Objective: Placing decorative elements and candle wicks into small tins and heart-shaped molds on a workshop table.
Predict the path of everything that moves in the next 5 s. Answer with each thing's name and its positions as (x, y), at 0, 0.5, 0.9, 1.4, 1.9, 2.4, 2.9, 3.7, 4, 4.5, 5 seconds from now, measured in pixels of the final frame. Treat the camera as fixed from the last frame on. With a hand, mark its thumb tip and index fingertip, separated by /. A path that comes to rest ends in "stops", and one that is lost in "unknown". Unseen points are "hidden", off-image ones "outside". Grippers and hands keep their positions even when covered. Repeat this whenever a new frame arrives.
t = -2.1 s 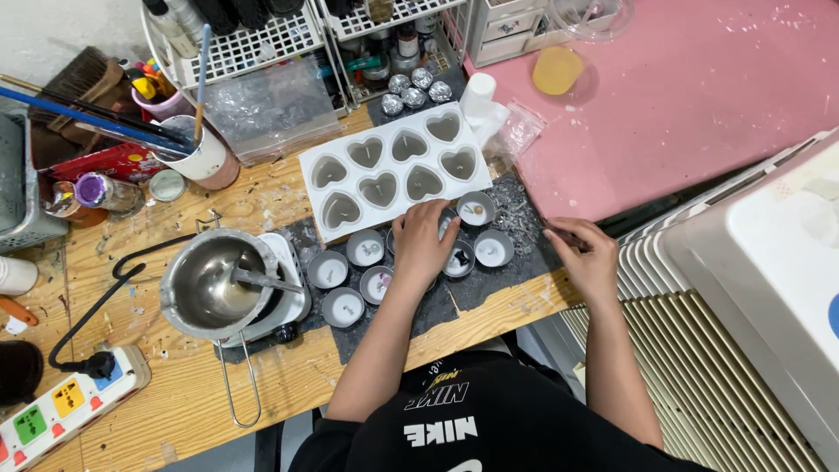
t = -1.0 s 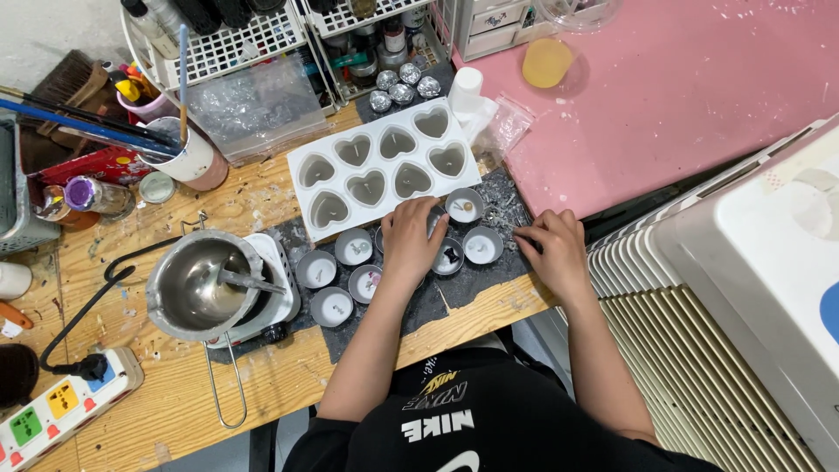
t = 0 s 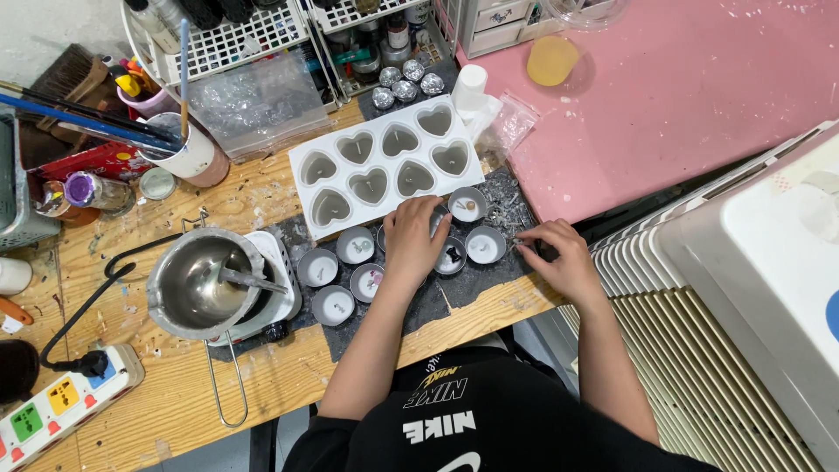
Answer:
short candle wick with metal base: (516, 241) (529, 242) (527, 251) (527, 241) (527, 232) (535, 242) (547, 234) (528, 235) (529, 236) (526, 231) (551, 234)
left hand: (449, 220)/(440, 201) (475, 225)/(474, 206) (527, 242)/(512, 243) (532, 238)/(517, 229) (527, 229)/(516, 231) (534, 240)/(524, 246) (517, 217)/(509, 215) (524, 238)/(528, 226) (522, 245)/(526, 231) (513, 241)/(516, 225) (488, 236)/(491, 220)
right hand: (521, 249)/(521, 236) (527, 249)/(533, 237) (527, 258)/(535, 247) (527, 251)/(534, 233) (532, 237)/(531, 230) (538, 242)/(536, 238) (550, 239)/(552, 240) (530, 246)/(531, 231) (534, 244)/(529, 234) (534, 234)/(524, 232) (563, 224)/(552, 223)

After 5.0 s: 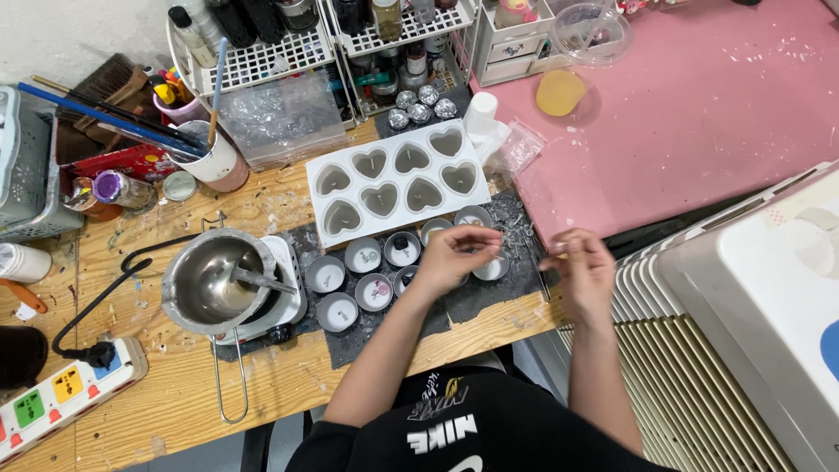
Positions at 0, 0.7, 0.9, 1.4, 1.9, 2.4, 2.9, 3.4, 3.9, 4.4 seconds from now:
short candle wick with metal base: (556, 252) (499, 250) (496, 256) (489, 245) (478, 233) (450, 146) (437, 138) stops
left hand: (494, 251)/(498, 235) (491, 263)/(493, 245) (491, 273)/(493, 249) (482, 256)/(484, 241) (474, 245)/(471, 221) (442, 238)/(437, 222) (440, 237)/(433, 223) stops
right hand: (568, 243)/(558, 241) (509, 258)/(504, 246) (507, 260)/(505, 254) (500, 246)/(502, 236) (494, 237)/(491, 225) (456, 146)/(458, 139) (442, 142)/(444, 137) stops

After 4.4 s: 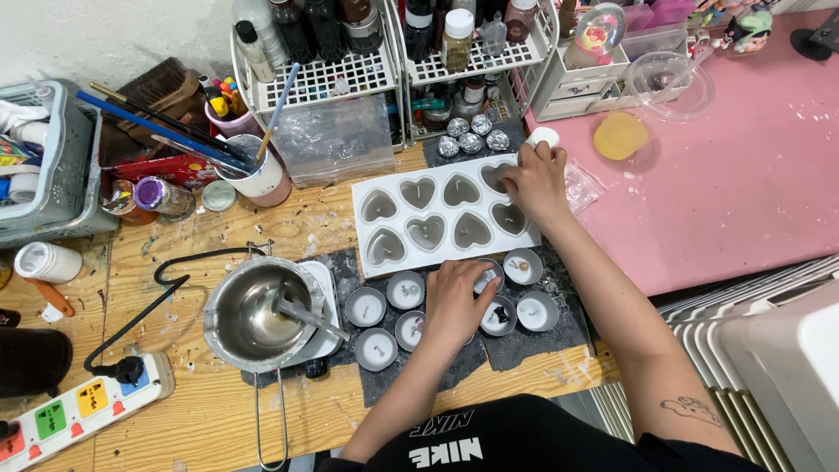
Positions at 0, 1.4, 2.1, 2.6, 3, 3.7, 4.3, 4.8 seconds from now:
small metal tin with wick and pale charm: (536, 312) (536, 312) (546, 309) (546, 306) (552, 303) (564, 299) (566, 306) (550, 328)
left hand: (499, 283)/(488, 267) (482, 303)/(482, 293) (452, 407)/(453, 397) (535, 396)/(523, 352) (539, 381)/(521, 340) (545, 378)/(524, 341) (561, 374)/(538, 330) (512, 361)/(521, 356)
right hand: (505, 184)/(504, 178) (603, 286)/(599, 279) (529, 338)/(557, 305) (530, 338)/(563, 304) (535, 337)/(563, 300) (548, 332)/(574, 305) (564, 336)/(588, 309) (533, 377)/(566, 345)

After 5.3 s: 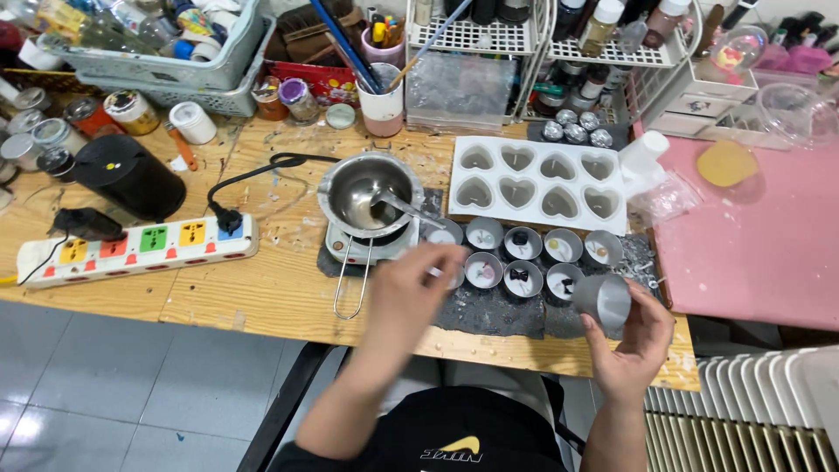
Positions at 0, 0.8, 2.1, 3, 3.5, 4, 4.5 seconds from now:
small metal tin with wick and pale charm: (603, 299) (648, 305) (670, 303) (669, 305) (660, 309) (665, 313) (642, 306)
left hand: (459, 260)/(461, 251) (388, 190)/(388, 183) (615, 285)/(609, 284) (621, 275)/(618, 273) (536, 237)/(550, 213) (436, 205)/(439, 185) (622, 303)/(601, 308)
right hand: (583, 317)/(635, 293) (620, 317)/(674, 295) (650, 307)/(685, 294) (651, 308)/(684, 296) (644, 312)/(674, 300) (648, 313)/(683, 301) (629, 324)/(675, 294)

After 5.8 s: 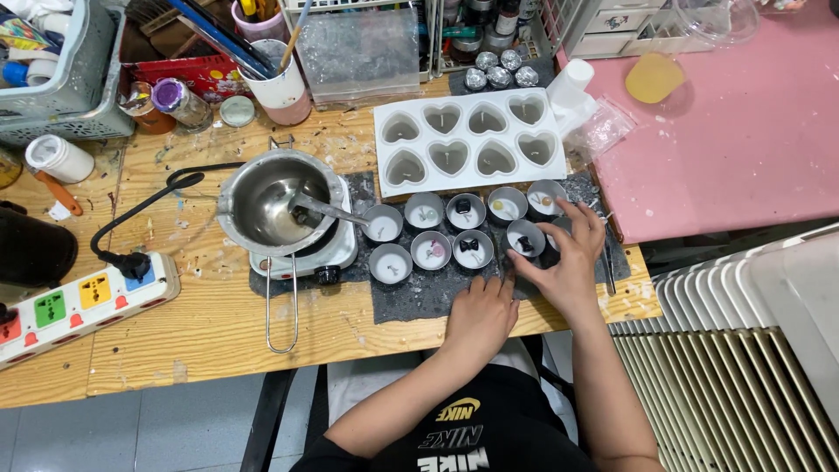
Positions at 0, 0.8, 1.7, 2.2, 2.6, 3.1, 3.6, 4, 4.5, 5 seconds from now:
small metal tin with black charm: (526, 239) (523, 237) (521, 244) hidden hidden hidden (517, 256) stops
small metal tin with black bow: (473, 249) (473, 249) (473, 249) (475, 250) (482, 244) (490, 248) (481, 264) (484, 265) hidden hidden
left hand: (516, 306)/(508, 276) (536, 310)/(507, 263) (545, 334)/(511, 280) (502, 328)/(468, 286) (500, 319)/(460, 274) (503, 319)/(468, 274) (488, 306)/(476, 288) (477, 297)/(469, 297) (445, 307)/(423, 278) (451, 306)/(422, 275)
right hand: (513, 255)/(537, 229) (519, 248)/(526, 247) (512, 271)/(520, 263) (461, 271)/(481, 241) (477, 261)/(484, 259) (486, 267)/(494, 265) (494, 270)/(497, 268) (484, 275)/(490, 276) (436, 289)/(439, 271) (431, 280)/(435, 273)

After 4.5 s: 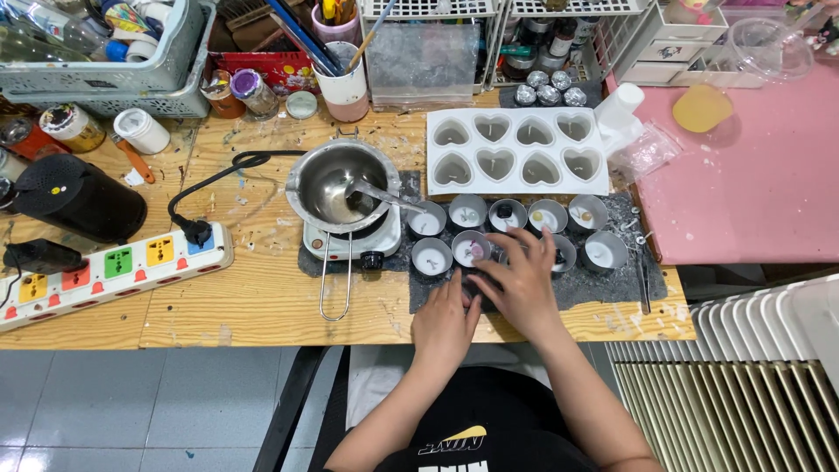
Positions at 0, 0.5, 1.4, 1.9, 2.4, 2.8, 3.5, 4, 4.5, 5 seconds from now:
small metal tin with pink charm: (471, 249) (472, 247) (487, 243) (480, 252) (472, 262) stops
small metal tin with wick: (431, 257) (431, 257) (431, 257) (429, 257) (459, 228) (466, 247) (493, 186) (487, 183) stops
small metal tin with wick: (426, 220) (426, 220) (426, 220) (426, 220) (426, 220) (426, 220) (426, 220) (425, 223) (447, 196) (435, 231)
left hand: (479, 300)/(460, 270) (483, 301)/(458, 269) (487, 297)/(461, 262) (454, 319)/(422, 285) (452, 309)/(419, 279) (453, 300)/(426, 268) (455, 276)/(427, 249) (455, 273)/(425, 247) (456, 271)/(426, 244) (452, 273)/(429, 251)
right hand: (474, 280)/(479, 262) (469, 271)/(474, 265) (488, 266)/(493, 260) (427, 285)/(432, 274) (462, 252)/(468, 245) (470, 271)/(474, 262) (490, 206)/(495, 198) (427, 242)/(432, 235) (448, 220)/(454, 209) (441, 248)/(446, 238)

